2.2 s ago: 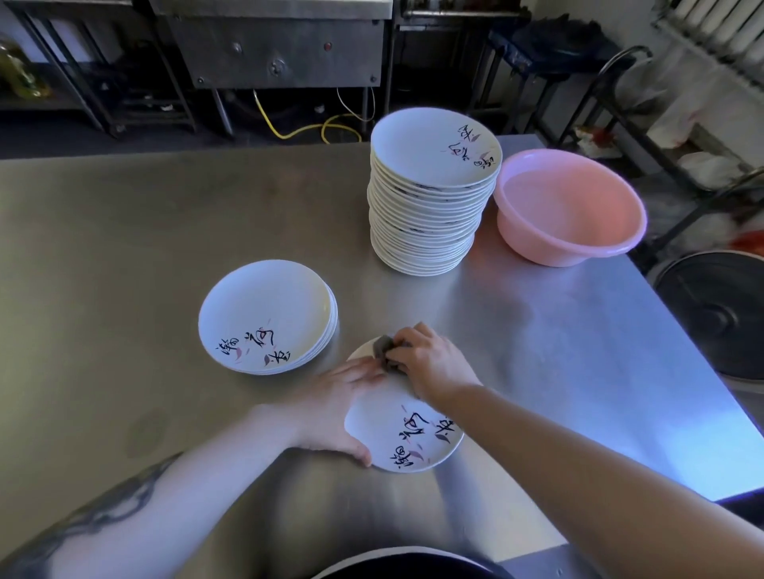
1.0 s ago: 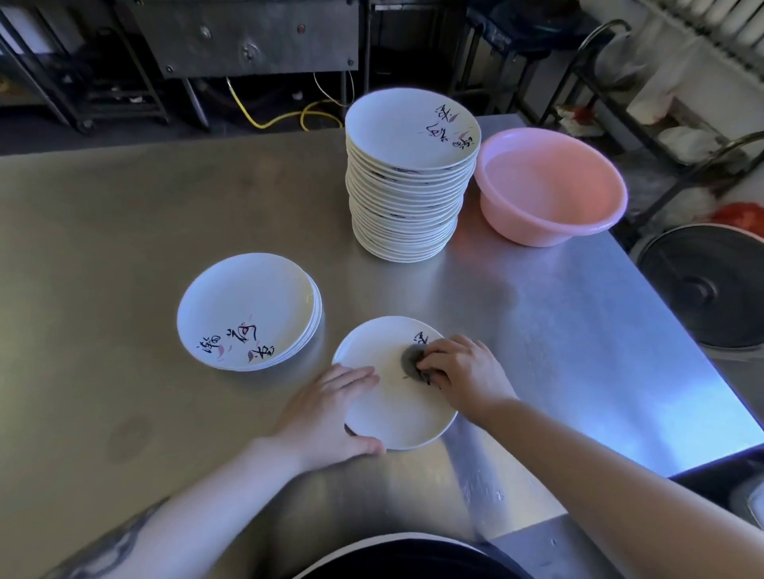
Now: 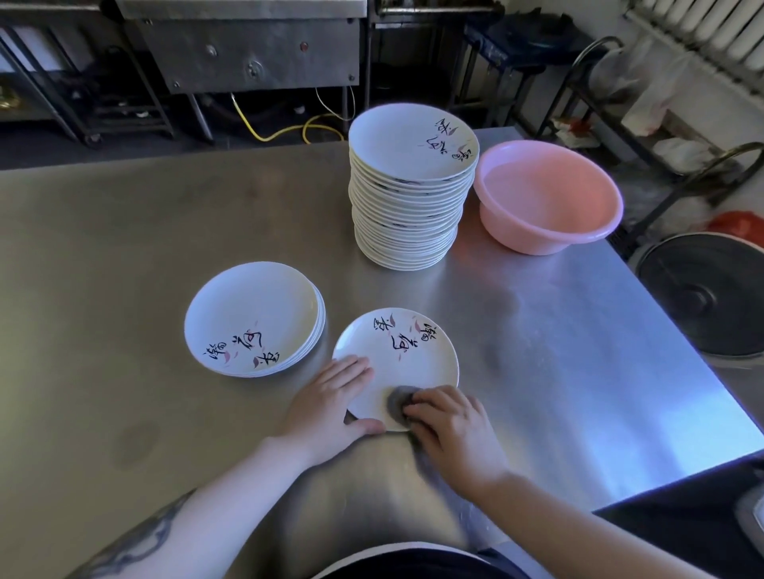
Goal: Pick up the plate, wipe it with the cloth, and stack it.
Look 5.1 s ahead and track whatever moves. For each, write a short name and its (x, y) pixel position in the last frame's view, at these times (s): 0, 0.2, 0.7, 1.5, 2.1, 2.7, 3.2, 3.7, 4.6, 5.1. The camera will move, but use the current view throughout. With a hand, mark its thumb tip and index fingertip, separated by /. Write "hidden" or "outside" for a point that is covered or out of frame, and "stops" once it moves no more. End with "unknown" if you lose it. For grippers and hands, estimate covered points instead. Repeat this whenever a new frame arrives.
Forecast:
white plate with calligraphy: (395, 369) (394, 369) (397, 341) (390, 327) (390, 317) (379, 314) (386, 323) (350, 274) (355, 248) (382, 308)
gray cloth: (401, 404) (397, 406) (463, 346) (471, 321) (370, 299) (437, 260) (363, 277) (444, 287) (449, 289) (343, 263)
left hand: (392, 423)/(375, 366) (393, 425)/(375, 363) (378, 333)/(386, 328) (317, 330)/(332, 320) (321, 309)/(321, 283) (331, 303)/(334, 277) (333, 306)/(348, 280) (266, 273)/(274, 244) (277, 264)/(286, 243) (328, 288)/(336, 267)
right hand: (412, 426)/(407, 417) (403, 429)/(402, 417) (438, 326)/(435, 331) (467, 274)/(458, 259) (376, 322)/(358, 303) (431, 255)/(424, 231) (374, 290)/(350, 267) (439, 263)/(439, 248) (443, 264)/(448, 252) (350, 274)/(337, 275)

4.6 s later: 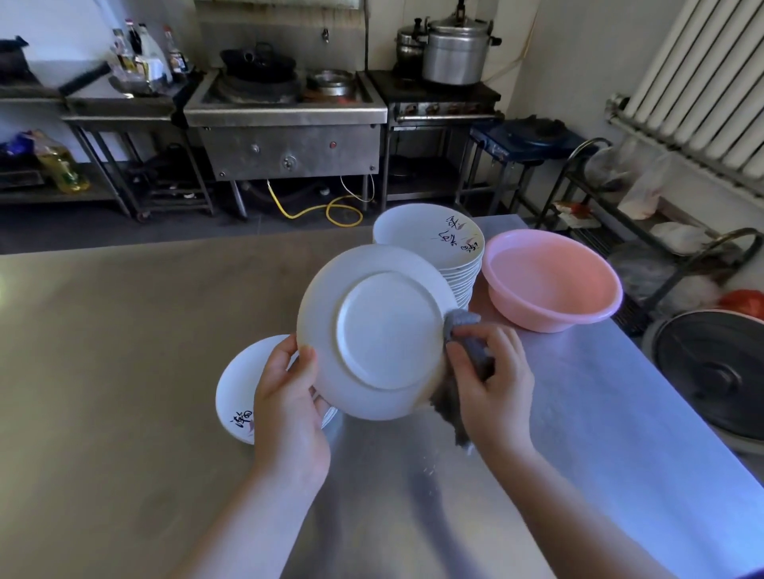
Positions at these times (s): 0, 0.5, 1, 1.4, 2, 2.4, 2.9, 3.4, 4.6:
white plate with calligraphy: (378, 332) (401, 387) (381, 395) (371, 423) (343, 390) (288, 395) (268, 386) (271, 387) (285, 388)
gray cloth: (460, 370) (368, 346) (439, 359) (425, 411) (396, 411) (381, 418) (372, 427) (365, 428) (487, 305)
left hand: (312, 345)/(321, 327) (355, 367)/(362, 348) (351, 377)/(361, 367) (354, 405)/(373, 387) (317, 395)/(285, 381) (267, 431)/(229, 395) (261, 424)/(220, 392) (291, 444)/(242, 398) (394, 243)/(377, 254)
right hand: (454, 346)/(458, 337) (374, 356)/(363, 356) (421, 342)/(410, 324) (401, 397)/(396, 395) (397, 396)/(390, 400) (374, 403)/(367, 399) (361, 405)/(353, 399) (360, 415)/(342, 405) (476, 302)/(471, 289)

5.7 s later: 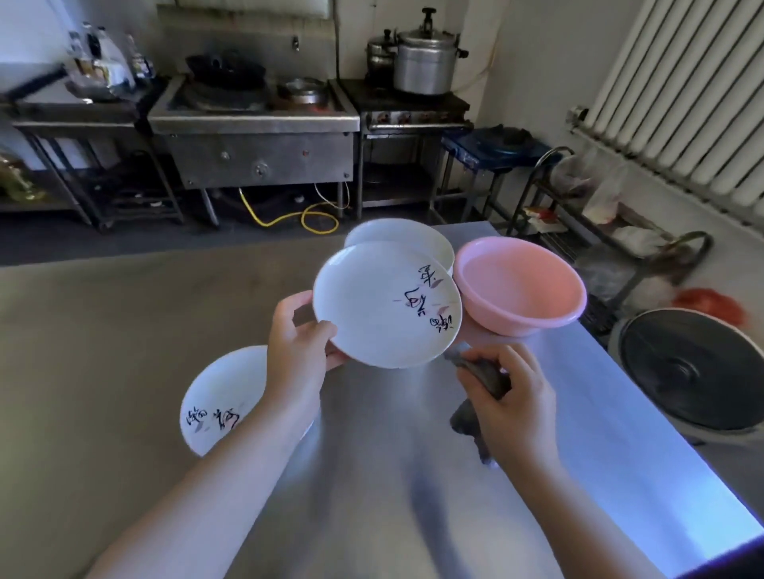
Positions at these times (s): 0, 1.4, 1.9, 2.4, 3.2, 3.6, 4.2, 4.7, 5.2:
white plate with calligraphy: (387, 304) (407, 483) (401, 484) (401, 475) (403, 480) (406, 471) (402, 464) (392, 459) (394, 456)
gray cloth: (480, 392) (375, 453) (416, 461) (393, 420) (411, 430) (406, 423) (411, 424) (417, 434) (412, 484)
left hand: (328, 332)/(319, 297) (405, 547)/(339, 448) (401, 548)/(357, 444) (392, 540)/(383, 457) (436, 550)/(401, 460) (405, 537)/(394, 446) (406, 522)/(396, 440) (411, 531)/(388, 438) (420, 524)/(388, 440)
right hand: (464, 374)/(468, 365) (389, 469)/(373, 466) (427, 465)/(410, 464) (414, 453)/(400, 440) (422, 458)/(413, 450) (418, 440)/(411, 438) (424, 430)/(411, 430) (435, 449)/(424, 449) (422, 498)/(418, 495)

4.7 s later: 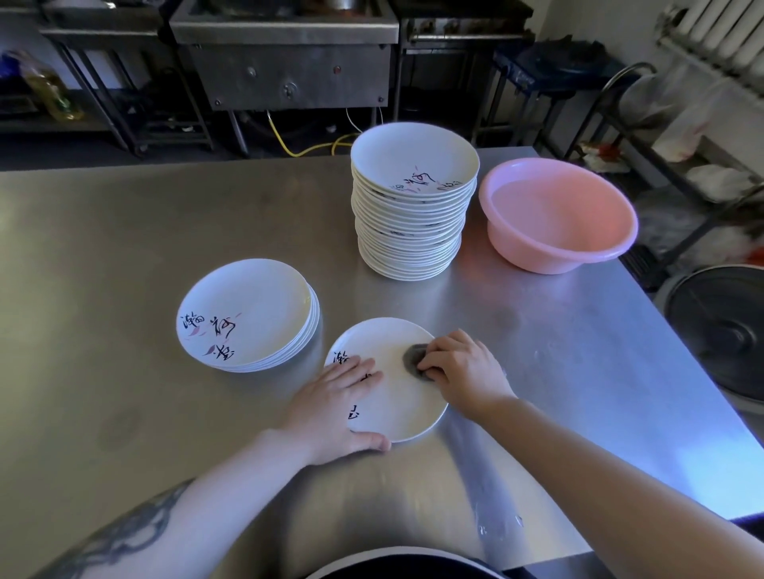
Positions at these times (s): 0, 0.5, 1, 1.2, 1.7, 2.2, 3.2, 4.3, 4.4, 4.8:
white plate with calligraphy: (387, 380) (387, 375) (389, 337) (390, 332) (393, 349) (395, 342) (384, 355) (365, 264) (360, 262) (364, 288)
gray cloth: (418, 361) (404, 405) (461, 352) (464, 352) (473, 329) (381, 301) (415, 291) (348, 328) (364, 332) (449, 311)
left hand: (395, 447)/(386, 361) (405, 442)/(386, 363) (343, 332)/(348, 310) (331, 343)/(338, 326) (331, 338)/(340, 330) (336, 331)/(348, 317) (343, 339)/(361, 324) (305, 281)/(313, 286) (298, 280)/(305, 280) (297, 294)/(304, 284)
right hand: (435, 377)/(424, 375) (413, 420)/(411, 418) (438, 330)/(436, 336) (445, 322)/(443, 326) (462, 297)/(460, 279) (386, 322)/(370, 302) (405, 279)/(402, 267) (340, 337)/(334, 328) (358, 334)/(353, 325) (443, 264)/(448, 259)

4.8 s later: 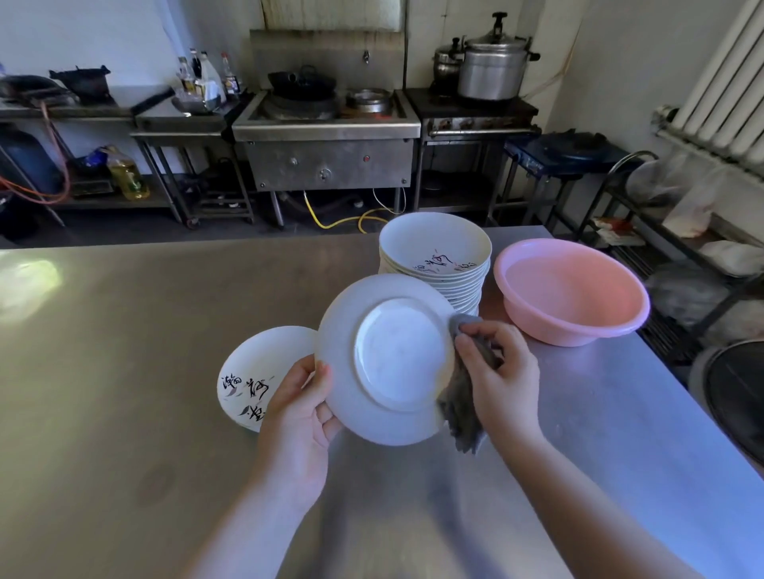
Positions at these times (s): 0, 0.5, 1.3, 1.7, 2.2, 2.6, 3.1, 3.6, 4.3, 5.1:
white plate with calligraphy: (389, 359) (401, 407) (381, 408) (376, 373) (343, 375) (276, 375) (278, 372) stops
gray cloth: (466, 382) (404, 380) (442, 398) (427, 387) (428, 409) (408, 405) (391, 408) (396, 399) (489, 329) (486, 339)
left hand: (332, 363)/(338, 354) (383, 378)/(385, 377) (359, 392)/(373, 396) (348, 386)/(325, 376) (318, 408)/(288, 380) (266, 414)/(227, 389) (266, 414)/(245, 386) (290, 397)/(263, 371) (411, 256)/(394, 266) (407, 264)/(377, 257)
right hand: (459, 339)/(463, 335) (392, 359)/(384, 356) (412, 386)/(405, 382) (427, 376)/(422, 378) (421, 395)/(413, 391) (401, 395)/(394, 392) (377, 392)/(374, 391) (384, 394)/(377, 387) (471, 316)/(463, 306) (470, 325)/(463, 316)

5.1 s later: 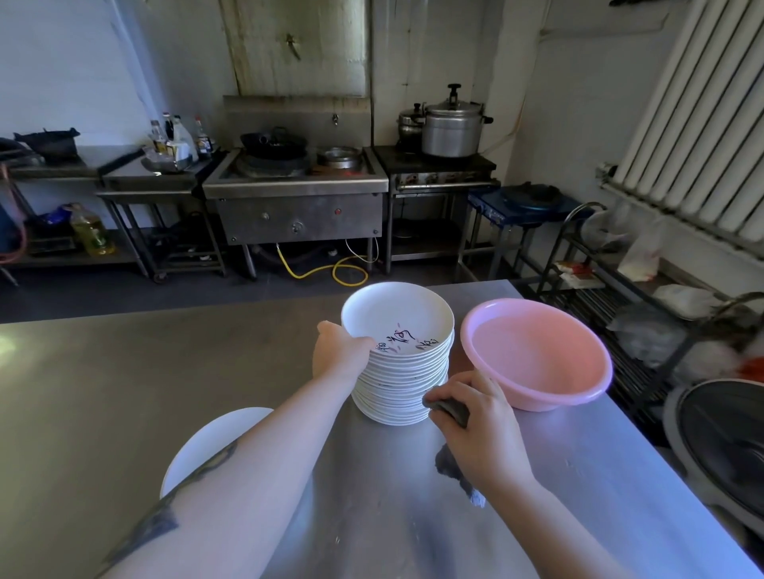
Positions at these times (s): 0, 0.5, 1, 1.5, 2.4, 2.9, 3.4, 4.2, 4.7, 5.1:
white plate with calligraphy: (398, 318) (395, 319) (394, 319) (395, 319) (383, 348) (379, 564) outside outside (386, 577) (395, 576)
gray cloth: (451, 430) (450, 436) (443, 434) (438, 430) (472, 449) (475, 540) (393, 557) (395, 568) (351, 516) (399, 509)
left hand: (370, 342)/(340, 335) (347, 339)/(336, 328) (362, 330)/(342, 323) (354, 338)/(346, 336) (329, 364)/(327, 352) outside/(310, 567) outside/(319, 575) outside/(318, 533) outside/(357, 542) outside/(374, 578)
right hand: (434, 413)/(426, 406) (430, 419)/(421, 411) (427, 414)/(417, 405) (422, 415)/(412, 410) (457, 432)/(446, 420) (469, 522)/(451, 506) (390, 571)/(385, 549) outside (378, 553)/(352, 540) (410, 538)/(401, 529)

